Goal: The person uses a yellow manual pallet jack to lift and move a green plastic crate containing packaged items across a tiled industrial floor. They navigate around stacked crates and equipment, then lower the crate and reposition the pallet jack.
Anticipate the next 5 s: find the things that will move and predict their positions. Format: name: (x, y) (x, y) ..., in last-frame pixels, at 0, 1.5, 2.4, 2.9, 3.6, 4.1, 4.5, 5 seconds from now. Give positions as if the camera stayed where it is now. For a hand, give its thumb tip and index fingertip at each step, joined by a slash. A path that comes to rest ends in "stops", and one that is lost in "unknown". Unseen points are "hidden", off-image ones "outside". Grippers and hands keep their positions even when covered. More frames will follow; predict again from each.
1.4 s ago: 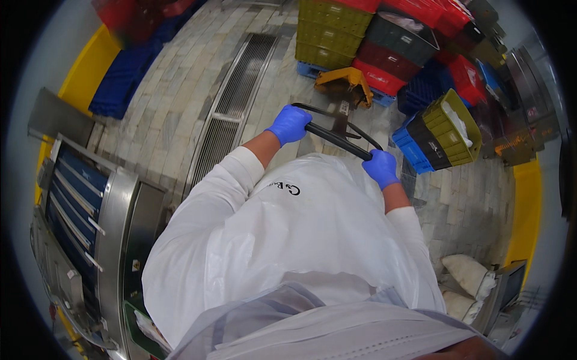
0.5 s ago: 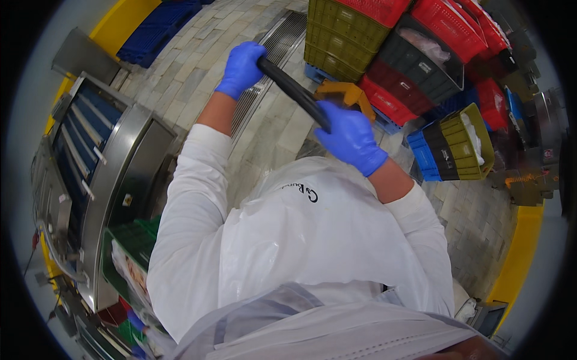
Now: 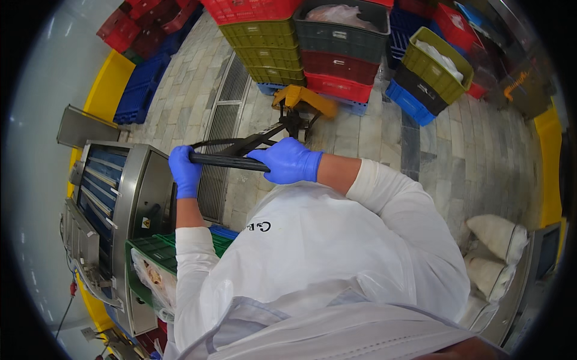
yellow pallet jack: (298, 105) (445, 281) (396, 287) (397, 283) (387, 287) (397, 264) (392, 256) (377, 261)
blue pallet stacked with crates: (304, 40) (480, 216) (403, 157) (401, 152) (377, 201) (368, 209) (364, 200) (347, 166)
left hand: (196, 154)/(192, 153) (371, 318)/(370, 323) (436, 215)/(421, 221) (463, 208)/(454, 207) (454, 176)/(449, 169) (397, 130)/(387, 122) (391, 127)/(383, 116) (431, 145)/(423, 133)
right hand: (269, 172)/(252, 158) (481, 213)/(479, 205) (480, 294)/(488, 285) (474, 313)/(487, 303) (488, 282)/(498, 273) (485, 220)/(486, 212) (483, 198)/(488, 187) (499, 216)/(505, 207)

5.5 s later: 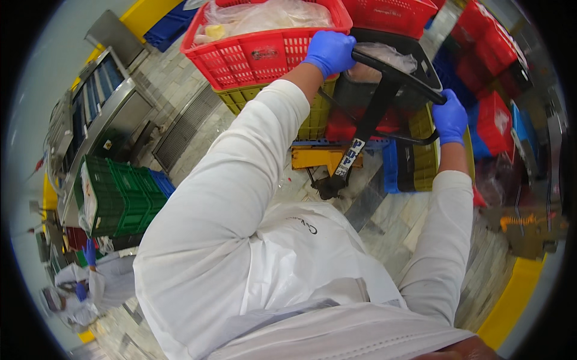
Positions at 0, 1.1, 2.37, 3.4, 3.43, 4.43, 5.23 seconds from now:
yellow pallet jack: (332, 162) (298, 150) (350, 115) (335, 91) (334, 89) (347, 94) (346, 96)
blue pallet stacked with crates: (311, 67) (301, 64) (318, 52) (300, 47) (300, 46) (316, 48) (299, 43)
left hand: (352, 54)/(349, 48) (372, 53)/(374, 52) (343, 37)/(343, 36) (324, 39)/(324, 38) (322, 38)/(322, 37) (318, 33)/(316, 33) (325, 32)/(324, 30)
right hand: (438, 101)/(442, 93) (447, 92)/(453, 90) (406, 62)/(410, 62) (385, 38)/(388, 36) (383, 38)/(386, 35) (380, 42)/(381, 40) (382, 40)/(386, 39)

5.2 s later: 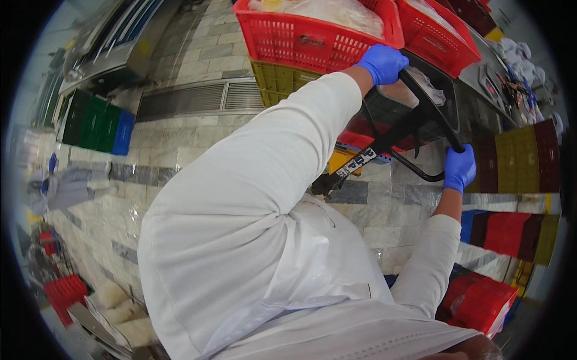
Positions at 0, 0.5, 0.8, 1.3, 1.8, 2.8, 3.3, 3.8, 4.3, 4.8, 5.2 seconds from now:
yellow pallet jack: (344, 164) (368, 165) (367, 163) (355, 138) (354, 125) (359, 125) (360, 130) (355, 137) (340, 137) (342, 152) (340, 186)
blue pallet stacked with crates: (347, 58) (373, 84) (368, 85) (344, 71) (348, 45) (348, 49) (341, 57) (334, 79) (257, 146) stops
left hand: (391, 70)/(392, 67) (376, 55)/(374, 52) (370, 52)/(367, 50) (380, 48)/(376, 47) (375, 51)/(375, 49) (385, 52)/(380, 48) (390, 43)/(388, 42) (407, 54)/(407, 54) (415, 70)/(416, 68) (387, 65)/(385, 60) (381, 166)/(375, 155)
right hand: (450, 142)/(455, 144) (441, 125)/(445, 124) (438, 120)/(442, 119) (442, 115)/(448, 114) (441, 113)/(446, 114) (442, 115)/(446, 116) (449, 113)/(449, 116) (459, 129)/(460, 131) (457, 143)/(464, 145) (455, 112)/(461, 110) (452, 172)/(459, 167)

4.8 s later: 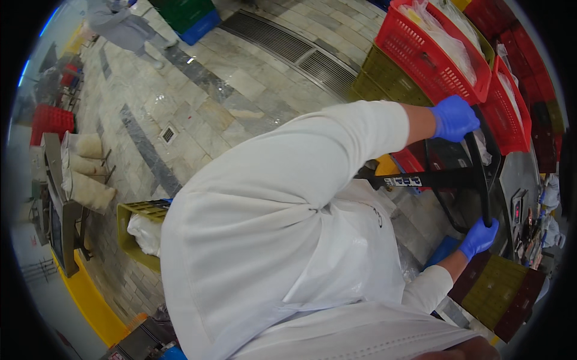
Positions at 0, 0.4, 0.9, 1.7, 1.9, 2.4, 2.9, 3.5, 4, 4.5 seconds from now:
yellow pallet jack: (389, 169) (372, 183) (369, 182) (291, 231) (275, 239) (245, 224) (232, 158) (198, 172) (143, 189) (156, 188)
left hand: (464, 135)/(465, 131) (412, 184)/(414, 174) (305, 217)/(315, 205) (232, 254)/(237, 234) (222, 271)/(232, 252) (184, 294)/(193, 287) (147, 213)/(162, 209) (148, 194)/(158, 181) (120, 194)/(129, 181) (135, 169)/(140, 156)
right hand: (484, 217)/(489, 220) (448, 253)/(455, 255) (350, 288)/(354, 289) (255, 286)/(267, 285) (251, 307)/(267, 307) (220, 335)/(239, 334) (152, 254)/(166, 259) (150, 219)/(158, 229) (118, 225)/(129, 232) (125, 206)/(130, 212)

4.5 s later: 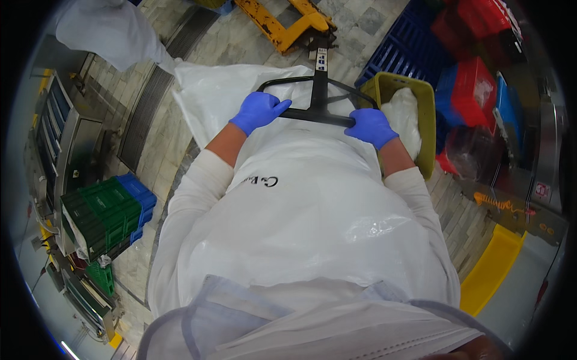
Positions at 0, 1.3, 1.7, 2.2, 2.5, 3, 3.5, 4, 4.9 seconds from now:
yellow pallet jack: (300, 30) (292, 3) (267, 1) (262, 1) (259, 2) (263, 2) (302, 24) (338, 48) (284, 91)
left hand: (289, 104)/(271, 113) (264, 32)/(251, 43) (253, 27)/(241, 38) (256, 25)/(244, 34) (264, 24)/(246, 35) (275, 29)/(254, 37) (305, 77)/(286, 85) (332, 138)/(315, 150) (260, 196)/(254, 192)
right hand: (349, 131)/(355, 124) (341, 69)/(348, 62) (323, 66)/(333, 58) (324, 67)/(333, 61) (331, 69)/(343, 62) (337, 74)/(349, 68) (364, 112)/(372, 106) (388, 149)/(397, 138) (368, 154)/(375, 145)

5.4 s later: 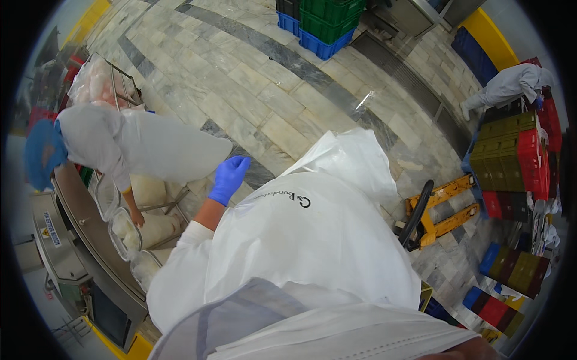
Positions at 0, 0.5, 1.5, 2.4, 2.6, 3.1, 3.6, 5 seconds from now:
yellow pallet jack: (431, 219) (416, 163) (359, 54) (213, 27) (200, 18) (194, 1) (169, 16) (117, 9)
left hand: (248, 160)/(247, 163) (262, 66)/(259, 68) (303, 2)/(304, 6) (207, 13)/(220, 10) (195, 9)/(208, 5) (179, 4)/outside (165, 13)/(171, 11) (125, 5)/(131, 2)
right hand: (392, 234)/(391, 238) (368, 154)/(364, 161) (281, 67)/(285, 73) (178, 51)/(181, 51) (164, 45)/(165, 44) (151, 32)/(150, 34) (140, 37)/(140, 38) (107, 25)/(108, 26)

